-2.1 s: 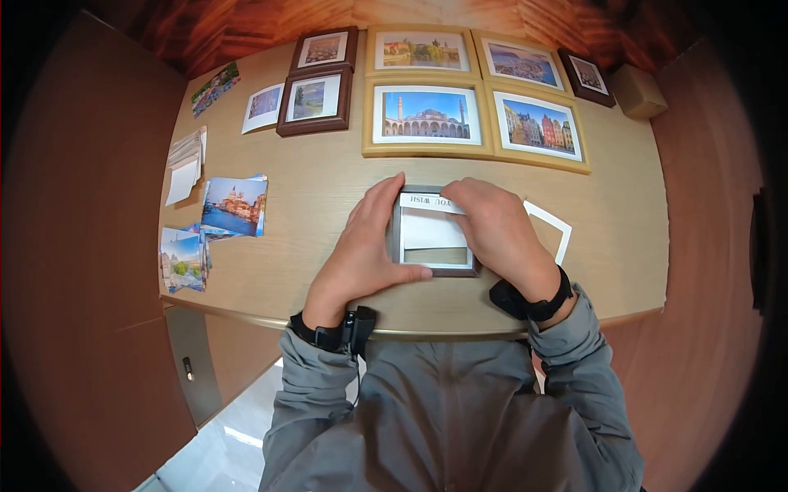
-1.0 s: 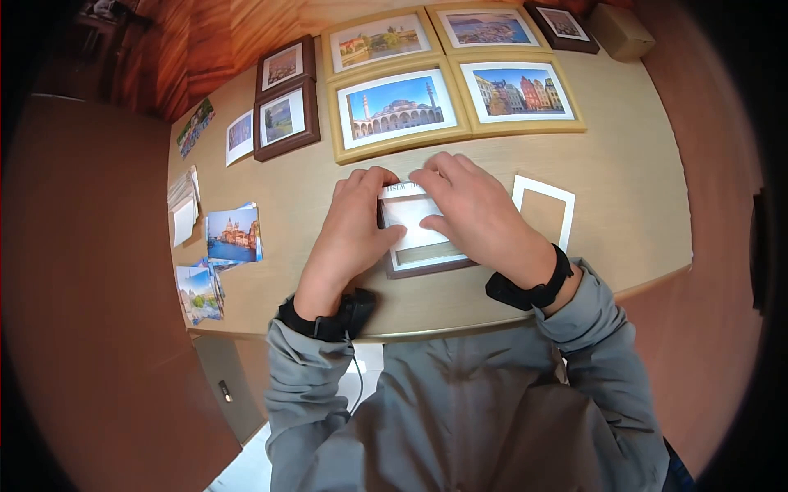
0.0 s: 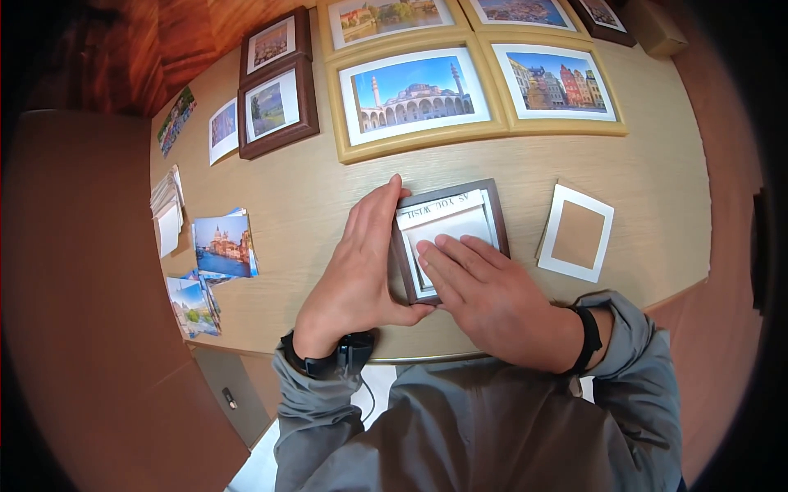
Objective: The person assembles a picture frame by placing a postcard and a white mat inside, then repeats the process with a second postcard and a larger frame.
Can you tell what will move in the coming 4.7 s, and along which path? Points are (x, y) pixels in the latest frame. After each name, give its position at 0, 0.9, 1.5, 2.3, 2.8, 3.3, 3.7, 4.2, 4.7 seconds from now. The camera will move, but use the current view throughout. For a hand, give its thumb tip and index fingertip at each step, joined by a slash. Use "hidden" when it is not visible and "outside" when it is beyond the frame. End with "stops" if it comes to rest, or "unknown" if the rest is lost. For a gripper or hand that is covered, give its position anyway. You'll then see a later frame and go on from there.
white lettered insert with postcard: (448, 236) (438, 232) (442, 230) (442, 236) (442, 235) (438, 229) (430, 232) (434, 235) (433, 239)
left hand: (423, 304)/(398, 173) (411, 209)/(406, 192) (409, 201)/(406, 193) (421, 209)/(415, 187) (420, 204)/(413, 190) (398, 193)/(392, 189) (412, 206)/(398, 193) (422, 240)/(411, 195) (419, 246)/(412, 194)
right hand: (455, 301)/(434, 257) (467, 291)/(457, 239) (461, 295)/(453, 248) (461, 300)/(452, 255) (461, 293)/(450, 262) (456, 298)/(444, 271) (458, 305)/(446, 250) (459, 302)/(451, 260) (461, 301)/(445, 260)

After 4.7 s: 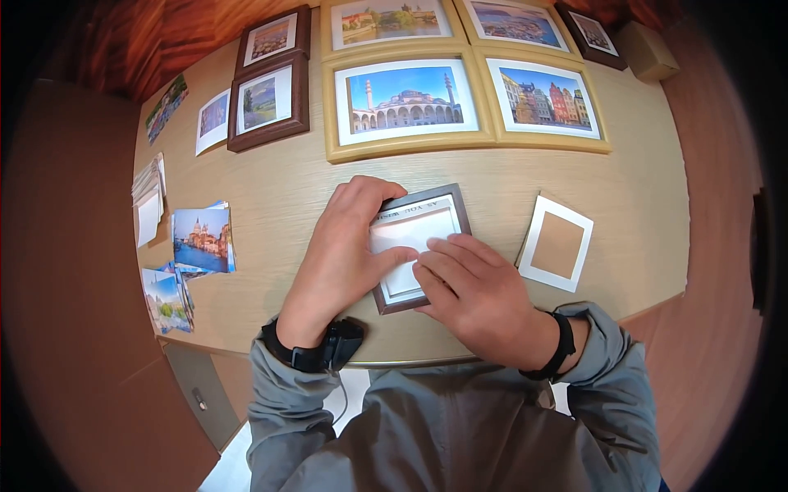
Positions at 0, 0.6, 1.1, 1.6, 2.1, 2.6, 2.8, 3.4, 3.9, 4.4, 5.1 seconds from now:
white lettered insert with postcard: (416, 242) (413, 246) (412, 246) (409, 242) (407, 241) (402, 236) (397, 234) (406, 237) (403, 244) (400, 234) (413, 246)
left hand: (401, 249)/(398, 196) (387, 229)/(396, 196) (379, 228)/(397, 196) (377, 229)/(396, 193) (380, 228)/(396, 194) (378, 228)/(394, 195) (378, 228)/(394, 195) (370, 219)/(394, 197) (368, 216)/(395, 199) (366, 221)/(392, 198) (373, 228)/(393, 193)
right hand: (441, 305)/(427, 263) (439, 305)/(428, 259) (440, 301)/(426, 264) (429, 300)/(406, 279) (428, 306)/(400, 297) (413, 308)/(385, 268) (411, 309)/(386, 259) (411, 311)/(389, 248) (416, 309)/(399, 282) (406, 310)/(379, 247) (417, 301)/(439, 224)

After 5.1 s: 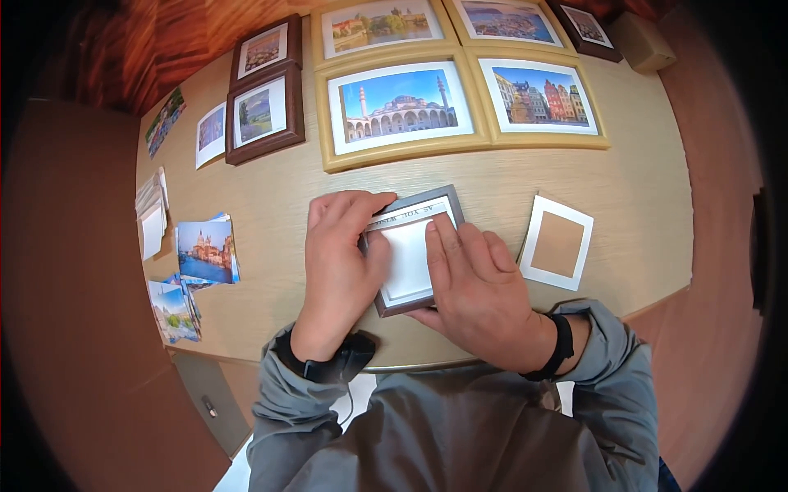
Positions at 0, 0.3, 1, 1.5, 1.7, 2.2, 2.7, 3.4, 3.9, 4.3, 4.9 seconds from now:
small dark brown picture frame: (415, 251) (415, 252) (412, 254) (412, 255) (411, 254) (407, 247) (404, 215) (416, 219) (419, 227) (406, 236) (417, 236)
white lettered insert with postcard: (411, 252) (409, 253) (400, 249) (399, 251) (408, 248) (407, 247) (406, 217) (416, 219) (419, 229) (407, 240) (419, 238)
left hand: (371, 236)/(389, 201) (366, 237)/(385, 200) (359, 231)/(375, 200) (363, 233)/(378, 201) (370, 234)/(374, 201) (371, 231)/(364, 213) (388, 230)/(357, 171) (403, 238)/(388, 191) (403, 240)/(389, 193) (358, 210)/(377, 199) (358, 206)/(391, 198)
right hand: (419, 306)/(436, 230) (416, 309)/(431, 231) (403, 306)/(379, 240) (404, 304)/(382, 239) (415, 310)/(398, 250) (453, 231)/(463, 199) (445, 210)/(452, 187) (446, 247)/(438, 196) (454, 200)/(447, 188) (464, 221)/(462, 211) (572, 222)/(581, 212)

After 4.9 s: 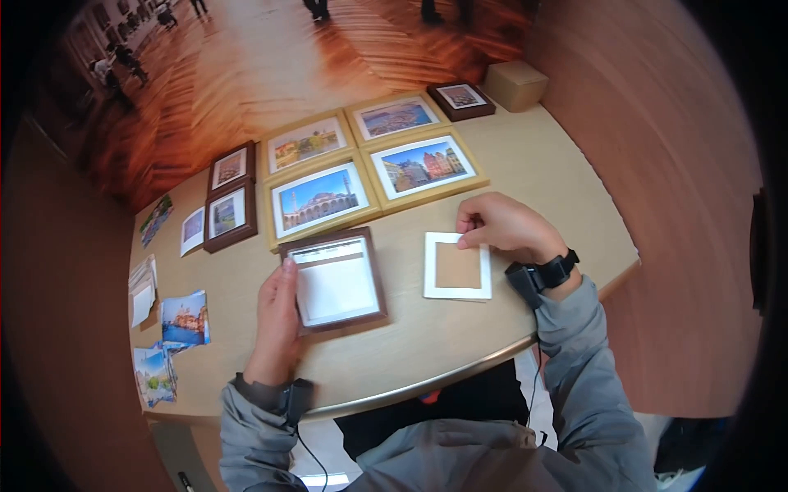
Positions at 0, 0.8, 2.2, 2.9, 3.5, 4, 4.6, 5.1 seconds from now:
small dark brown picture frame: (334, 282) (379, 277) (362, 271) (371, 276) (372, 275) (362, 269) (358, 269) (366, 274)
white lettered insert with postcard: (335, 283) (380, 277) (361, 271) (370, 276) hidden hidden hidden (366, 274)
plain white mat: (457, 266) (385, 274) (362, 270) (371, 275) (374, 301) (359, 297) (340, 293) (366, 274)
brown cardboard backing board: (457, 266) (457, 266) (457, 266) (433, 238) (361, 259) (354, 265) (356, 259) (429, 199)
left hand: (286, 259)/(313, 258) (327, 255)/(358, 263) (323, 255)/(344, 256) (320, 256)/(349, 258) (313, 253)/(349, 254) (302, 246)/(348, 243) (303, 249)/(343, 247) (314, 250)/(345, 253)
right hand: (462, 245)/(468, 235) (390, 242)/(393, 238) (454, 232)/(465, 210) (436, 227)/(436, 210) (404, 276)/(373, 260) (392, 294)/(359, 280) (395, 276)/(373, 259) (440, 212)/(441, 192)

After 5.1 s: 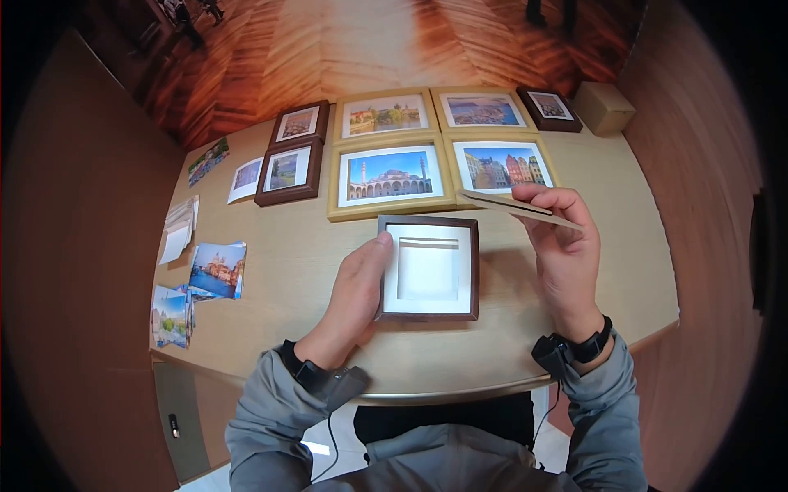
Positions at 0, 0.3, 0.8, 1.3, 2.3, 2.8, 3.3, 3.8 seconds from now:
small dark brown picture frame: (428, 268) (428, 275) (433, 288) (435, 293) (417, 253) (435, 226) (426, 228) (388, 207)
white lettered insert with postcard: (428, 268) (423, 275) hidden hidden hidden hidden (430, 221) (389, 207)
plain white mat: (428, 268) (425, 275) (431, 289) (424, 302) hidden hidden hidden hidden
brown cardboard backing board: (520, 209) (489, 254) (479, 249) (469, 272) (417, 254) (429, 233) hidden hidden
left hand: (380, 230)/(410, 241) (384, 235)/(414, 247) (394, 241)/(423, 259) (398, 244)/(427, 265) (383, 243)/(404, 236) (393, 247)/(386, 230) (426, 288)/(427, 254) (355, 239)/(367, 228)
right hand: (525, 225)/(533, 204) (494, 250)/(513, 224) (526, 250)/(508, 218) (485, 257)/(478, 204) (478, 245)/(487, 214) (464, 256)/(470, 238) (447, 280)/(436, 235) (422, 294)/(395, 258)

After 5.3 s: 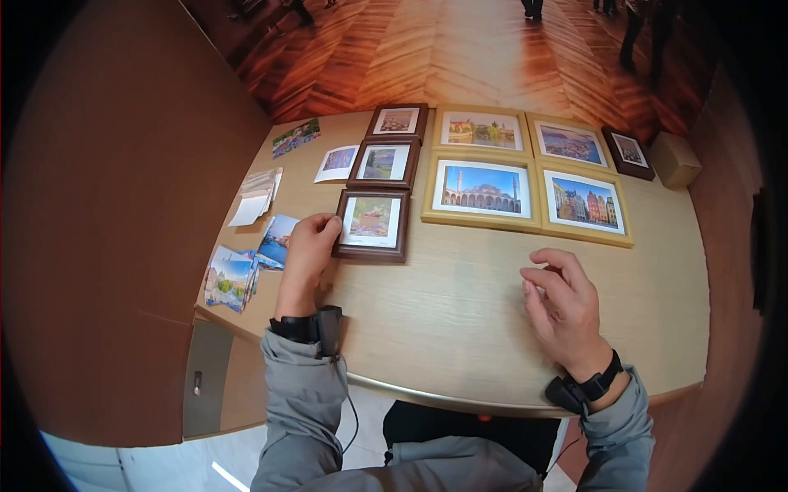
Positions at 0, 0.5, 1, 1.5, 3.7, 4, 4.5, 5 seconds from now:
left hand: (338, 218)/(343, 222) (355, 225)/(340, 209) (403, 257)/(350, 195) (394, 260)/(347, 208) (396, 247)/(356, 198) (382, 225)/(348, 195) (360, 213)/(354, 233) (386, 226)/(374, 243)

